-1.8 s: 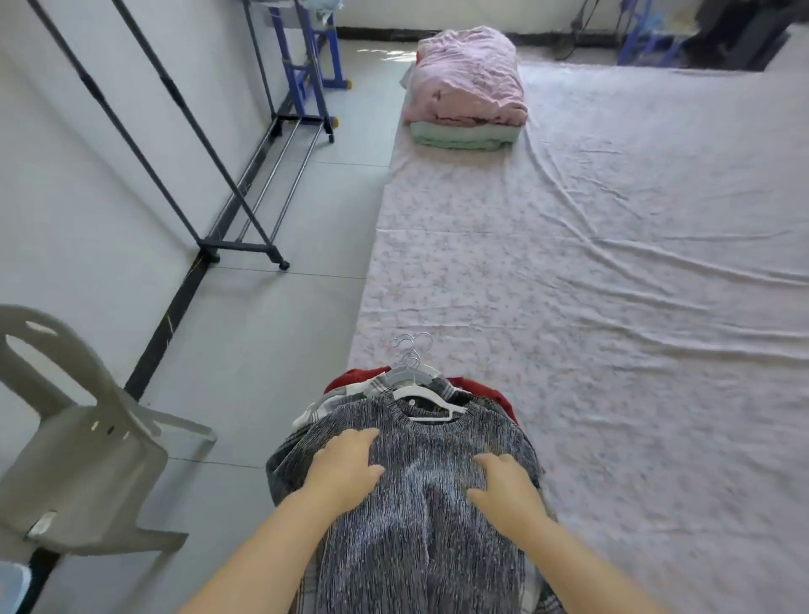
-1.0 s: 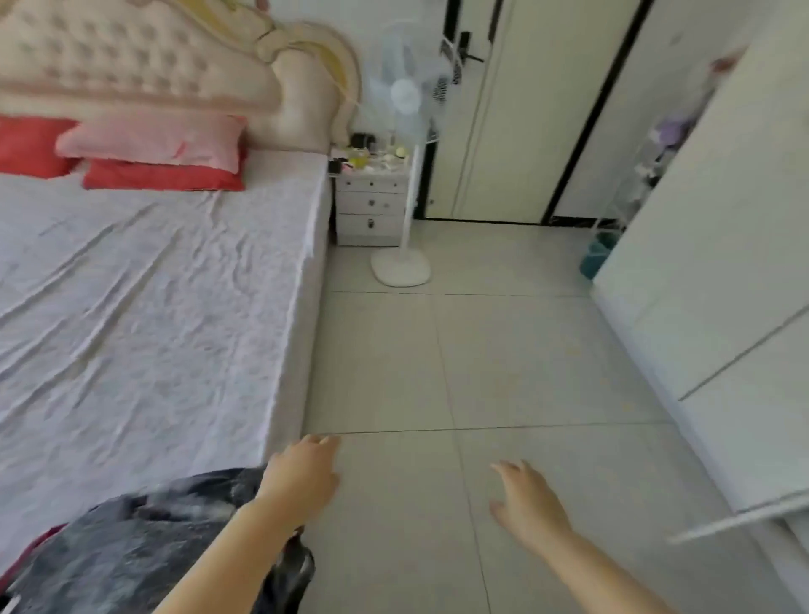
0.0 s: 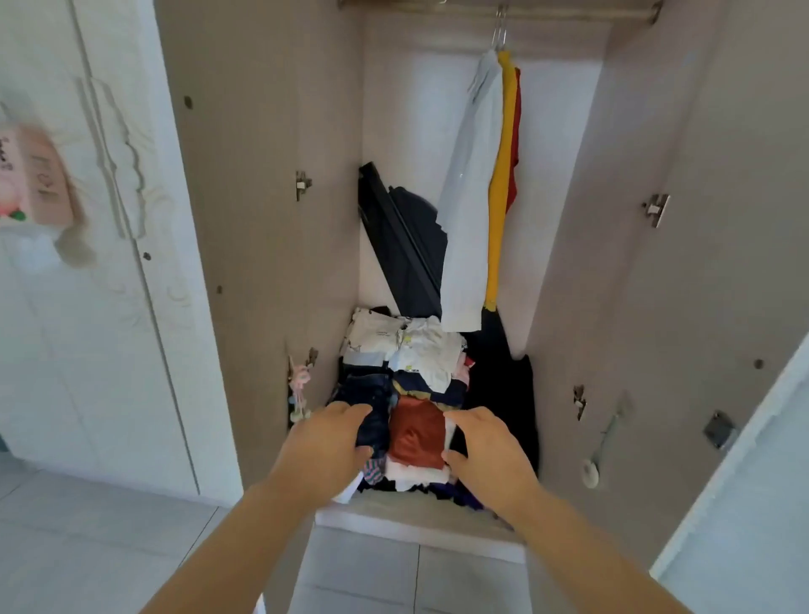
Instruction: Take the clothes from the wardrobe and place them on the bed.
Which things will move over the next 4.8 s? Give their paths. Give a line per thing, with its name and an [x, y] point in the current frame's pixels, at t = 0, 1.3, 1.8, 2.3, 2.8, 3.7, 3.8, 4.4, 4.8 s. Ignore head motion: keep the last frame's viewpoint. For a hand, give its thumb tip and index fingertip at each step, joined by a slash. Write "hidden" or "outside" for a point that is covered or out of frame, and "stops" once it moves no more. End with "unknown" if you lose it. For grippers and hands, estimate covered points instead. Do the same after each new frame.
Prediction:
white collared shirt on hanger: [469, 196] [469, 196] [462, 123] [466, 106] [432, 150] [344, 384] [333, 414] outside outside
left hand: [371, 435]/[371, 391] [427, 99]/[424, 76] [435, 98]/[434, 76] [440, 83]/[439, 59] [406, 109]/[403, 92] [327, 316]/[318, 299] [319, 341]/[303, 324] outside unknown
right hand: [442, 447]/[440, 408] [451, 81]/[454, 57] [489, 72]/[500, 53] [496, 53]/[498, 42] [429, 101]/[424, 90] [337, 286]/[325, 287] [326, 307]/[312, 309] outside unknown

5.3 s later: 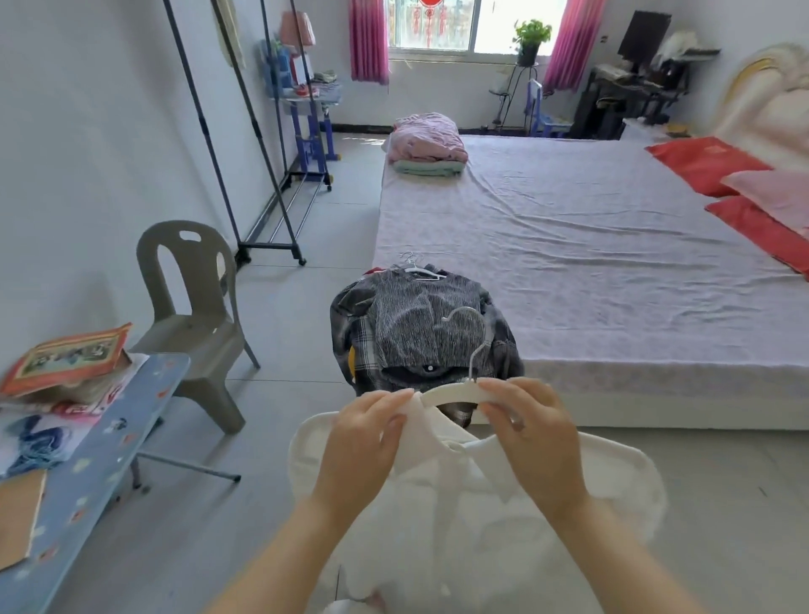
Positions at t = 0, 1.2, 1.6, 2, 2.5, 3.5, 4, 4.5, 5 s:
white collared shirt on hanger: [453, 532] [427, 303] [422, 331] stops
left hand: [398, 415]/[410, 390] [399, 217]/[404, 207] [399, 238]/[396, 233] [414, 239]/[415, 237] [472, 259]/[487, 258] unknown
right hand: [482, 406]/[478, 381] [433, 215]/[428, 210] [435, 262]/[433, 260] [462, 256]/[465, 254] [512, 318]/[532, 319] unknown

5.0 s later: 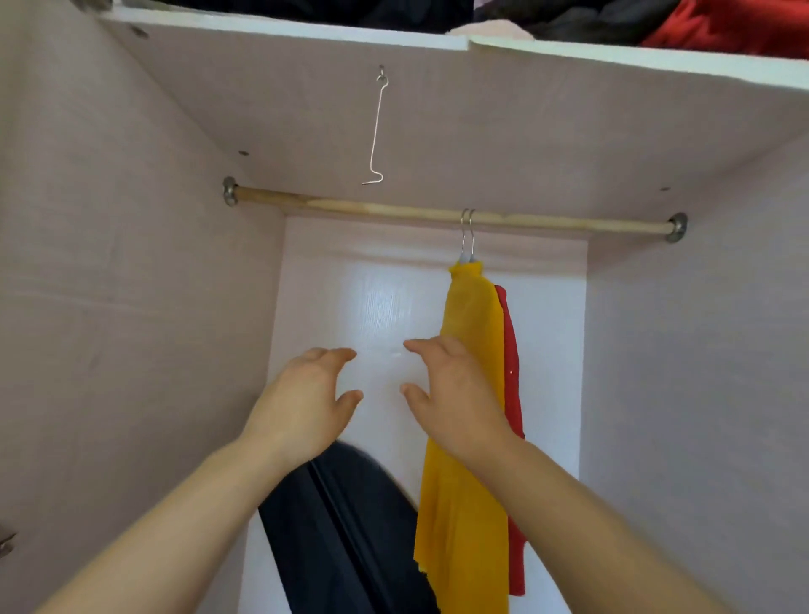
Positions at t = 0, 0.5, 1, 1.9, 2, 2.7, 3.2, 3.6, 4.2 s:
yellow ribbed sweater on hanger: [465, 468] [483, 393] [447, 359] [351, 437] [333, 483] outside hidden hidden hidden
left hand: [360, 379]/[355, 333] [373, 341]/[372, 306] [385, 339]/[386, 305] [310, 387]/[301, 365] [285, 440]/[279, 415] outside unknown
right hand: [401, 373]/[402, 326] [462, 291]/[467, 261] [470, 271]/[475, 249] [355, 351]/[350, 331] [335, 398]/[328, 377] outside unknown

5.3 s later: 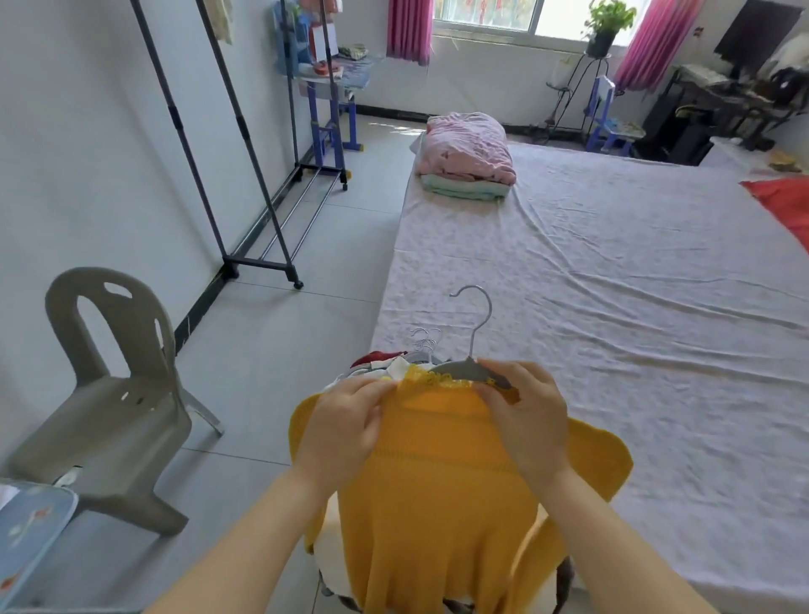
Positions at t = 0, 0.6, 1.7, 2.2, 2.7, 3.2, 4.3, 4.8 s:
yellow ribbed sweater on hanger: [436, 487] [416, 482] [468, 449] stops
left hand: [376, 409]/[393, 383] [388, 355]/[385, 335] outside unknown
right hand: [472, 387]/[474, 361] [456, 364]/[454, 351] outside unknown

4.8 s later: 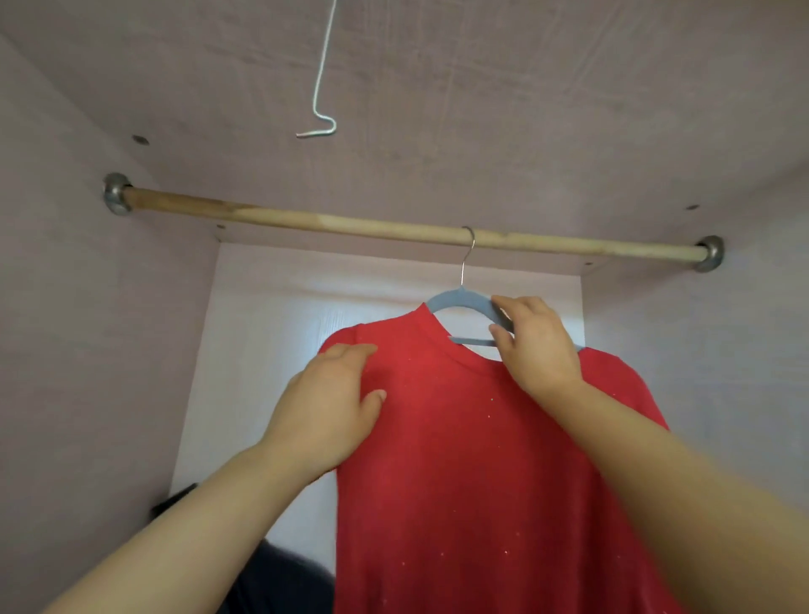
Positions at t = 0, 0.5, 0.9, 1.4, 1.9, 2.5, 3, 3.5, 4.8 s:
red short-sleeved top on hanger: [474, 481] [435, 421] outside outside hidden hidden hidden hidden hidden
left hand: [384, 383]/[376, 331] [363, 310]/[349, 263] [234, 540]/[244, 482] unknown
right hand: [495, 325]/[492, 300] [468, 278]/[463, 250] [353, 497]/[339, 454] outside unknown

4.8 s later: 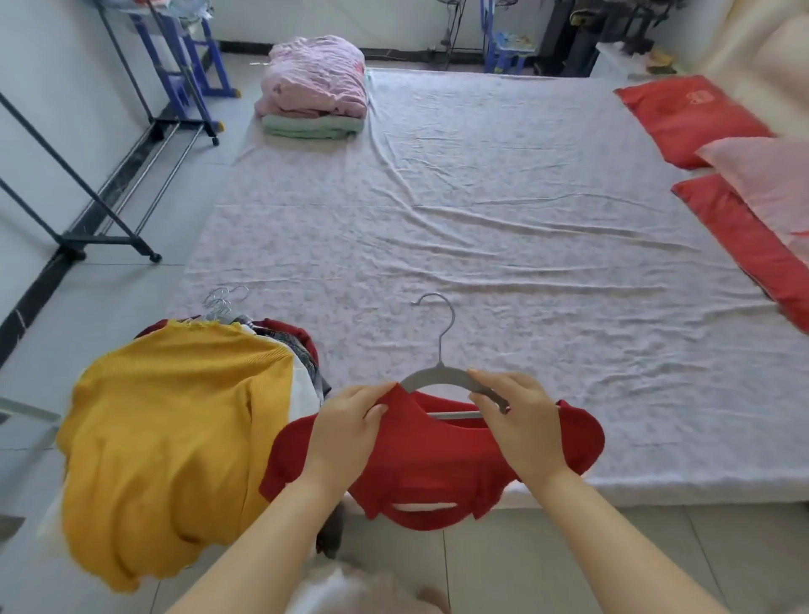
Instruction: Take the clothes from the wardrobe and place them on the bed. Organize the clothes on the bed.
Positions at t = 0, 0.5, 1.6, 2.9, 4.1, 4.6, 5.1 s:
yellow ribbed sweater on hanger: [171, 437] [171, 437] [171, 437] [205, 421] [231, 384] [432, 489] outside
red short-sleeved top on hanger: [432, 456] [424, 439] [471, 385] stops
left hand: [379, 403]/[390, 382] [377, 321]/[386, 306] [360, 330]/[363, 317] [156, 358]/[159, 343] [200, 316]/[207, 300] [400, 407]/[411, 383] [746, 519]/[769, 482]
right hand: [472, 397]/[468, 370] [446, 318]/[443, 299] [409, 342]/[405, 328] [218, 334]/[221, 324] [275, 324]/[263, 295] [512, 439]/[511, 402] outside

